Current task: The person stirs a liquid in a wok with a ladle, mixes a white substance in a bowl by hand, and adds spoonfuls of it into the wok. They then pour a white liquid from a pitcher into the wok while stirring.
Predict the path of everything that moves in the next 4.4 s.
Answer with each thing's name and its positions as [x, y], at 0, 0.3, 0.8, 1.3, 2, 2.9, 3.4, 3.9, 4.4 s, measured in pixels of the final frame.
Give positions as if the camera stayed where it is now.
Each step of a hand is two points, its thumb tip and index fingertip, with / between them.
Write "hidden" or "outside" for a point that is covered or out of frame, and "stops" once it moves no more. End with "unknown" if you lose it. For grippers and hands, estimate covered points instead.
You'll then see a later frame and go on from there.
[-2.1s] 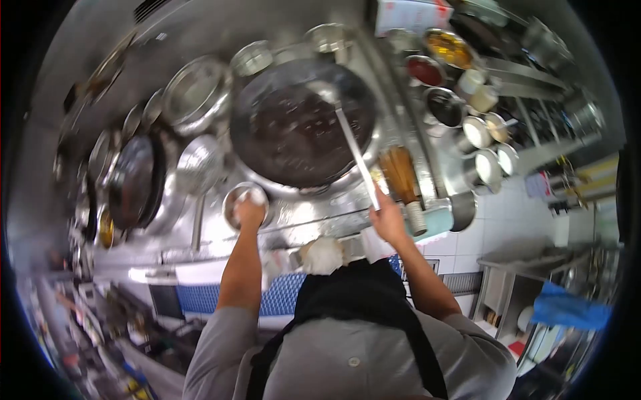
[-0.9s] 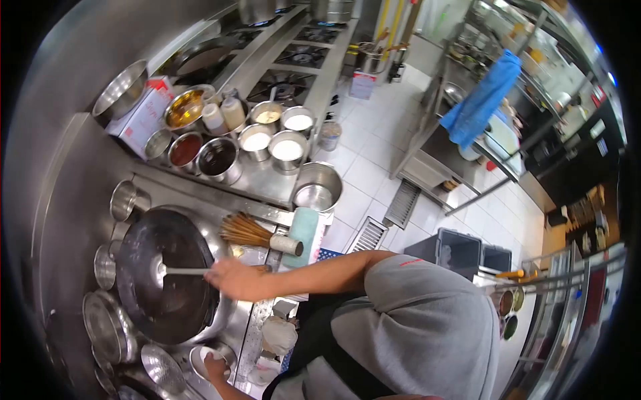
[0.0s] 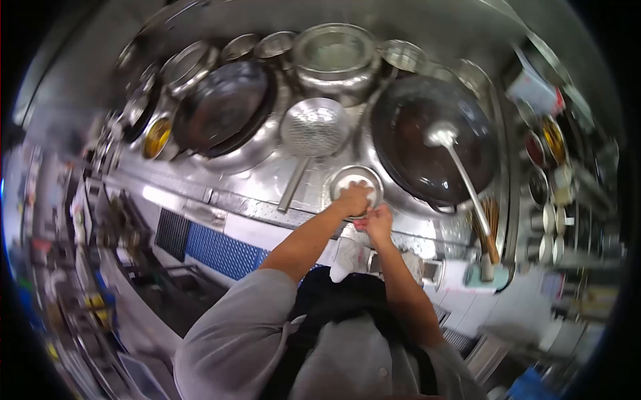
left hand: [368, 208]/[372, 191] [368, 208]/[369, 198] [363, 208]/[363, 201] [350, 195]/[350, 180] [366, 202]/[365, 194] [343, 188]/[344, 175] [358, 200]/[354, 196] [344, 195]/[345, 186] [334, 198]/[334, 192]
right hand: [367, 206]/[372, 209] [367, 203]/[371, 206] [371, 201]/[376, 201] [368, 194]/[373, 196] [365, 192]/[371, 194] [361, 194]/[366, 195] [368, 190]/[370, 192] stops

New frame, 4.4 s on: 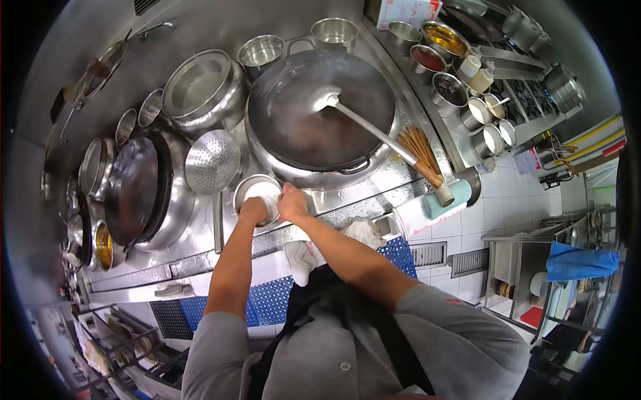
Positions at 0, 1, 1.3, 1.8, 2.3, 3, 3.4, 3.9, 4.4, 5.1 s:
left hand: [262, 214]/[259, 209] [278, 196]/[267, 188] [278, 210]/[274, 210] [260, 209]/[259, 193] [274, 213]/[276, 206] [268, 217]/[266, 215] [270, 199]/[267, 192] [274, 210]/[274, 210] stops

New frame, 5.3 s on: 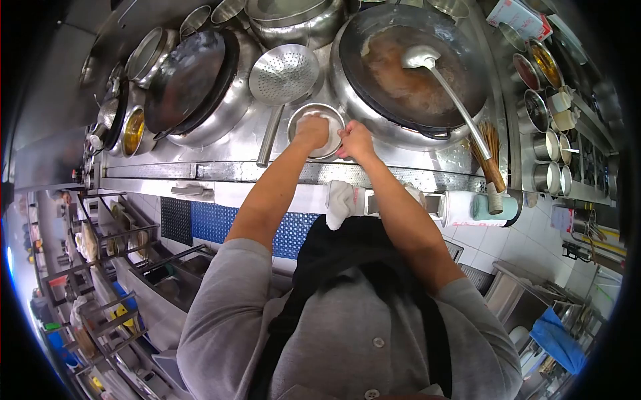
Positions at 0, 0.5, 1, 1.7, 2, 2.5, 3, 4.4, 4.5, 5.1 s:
long steel ladle with wooden handle: [462, 108] [462, 108] [462, 108] [462, 108] [462, 108] [462, 108] [455, 100] [461, 95] [446, 95] [490, 73]
left hand: [323, 133]/[323, 128] [331, 130]/[329, 128] [329, 140]/[328, 141] [275, 59]/[279, 58] [276, 36]/[277, 33] [244, 42]/[257, 35] [231, 81]/[237, 83] [457, 139]/[445, 141] stops
right hand: [338, 131]/[345, 135] [348, 140]/[350, 140] [332, 119]/[329, 114] [284, 3]/outside [273, 7]/[275, 1] [270, 43]/[265, 45] [430, 141]/[436, 101] [489, 143]/[493, 120] [476, 142]/[478, 122] [535, 128]/[529, 95]

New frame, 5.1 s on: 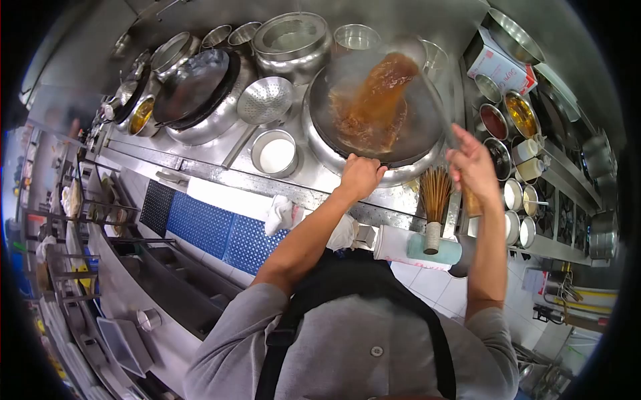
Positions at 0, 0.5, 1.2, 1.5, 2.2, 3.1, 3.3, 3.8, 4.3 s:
long steel ladle with wooden handle: [444, 118] [417, 103] [424, 110] [439, 98] [467, 134] [505, 129] [511, 128] [353, 56] [463, 106]
left hand: [385, 169]/[374, 173] [381, 169]/[374, 172] [428, 166]/[431, 144] [450, 154]/[450, 115] [491, 149]/[497, 80] [360, 201]/[367, 196] [344, 206]/[351, 200] [338, 198]/[344, 189] [334, 210]/[344, 200]
right hand: [450, 154]/[454, 126] [431, 158]/[436, 133] [455, 185]/[458, 163] [481, 188]/[482, 165] [555, 226]/[547, 195] [572, 252]/[574, 212] [579, 256]/[577, 214] [573, 265]/[581, 221] [530, 215]/[528, 199]

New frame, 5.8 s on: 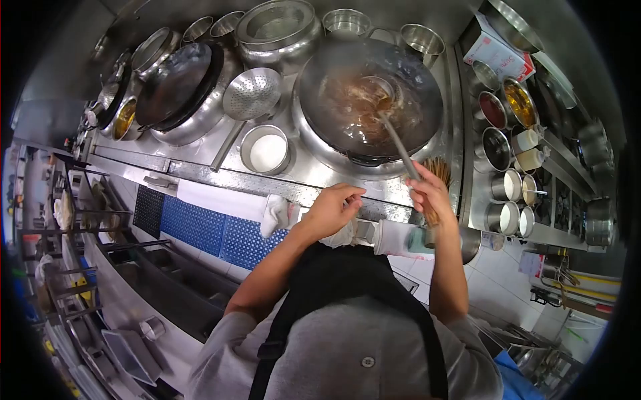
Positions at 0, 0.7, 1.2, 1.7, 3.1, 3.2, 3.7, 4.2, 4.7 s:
long steel ladle with wooden handle: [398, 143] [419, 141] [394, 147] [464, 106] [402, 141] [402, 145] [408, 131] [419, 139] [407, 132]
left hand: [359, 202]/[364, 191] [362, 177]/[364, 166] [382, 168]/[374, 169] [384, 167]/[375, 170] [400, 163]/[395, 162] [407, 163]/[405, 161] [415, 147]/[414, 153] [427, 154]/[422, 161] [413, 149]/[410, 153]
right hand: [412, 183]/[413, 161] [420, 193]/[429, 165] [408, 183]/[405, 162] [459, 169]/[472, 133] [392, 217]/[395, 208] [399, 217]/[400, 208] [514, 209]/[513, 206] [518, 311]/[522, 296] [510, 308]/[510, 294]

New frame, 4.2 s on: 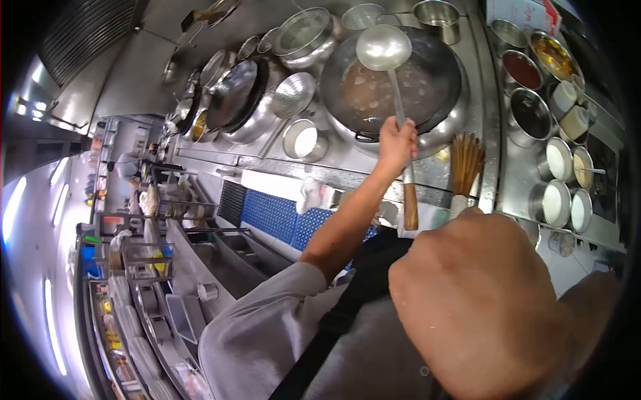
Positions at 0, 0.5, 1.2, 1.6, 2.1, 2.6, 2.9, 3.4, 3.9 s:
long steel ladle with wooden handle: [399, 105] [395, 102] [391, 105] [393, 120] [401, 126] [409, 108] stops
steel seasoning cup of white powder: [557, 160] [557, 160] [557, 160] [557, 160] [557, 157] [564, 155] [554, 157] [464, 125] [380, 104]
small metal spoon: [593, 170] [593, 170] [593, 170] [593, 170] [593, 170] [593, 170] [588, 171] [588, 158] [397, 88]
left hand: [412, 119]/[409, 128] [404, 118]/[404, 123] [400, 115]/[400, 122] [393, 121]/[397, 126] [405, 138]/[398, 135] [553, 153]/[546, 156] [538, 147]/[534, 151] [439, 114]/[433, 124] [351, 104]/[351, 116]
right hand: [433, 300]/[438, 272] [424, 289]/[423, 264] [562, 179]/[565, 178] [594, 173]/[593, 181] [571, 168]/[571, 172] [576, 170]/[575, 179] [598, 169]/[596, 176] [599, 163]/[597, 153] [415, 90]/[411, 87]

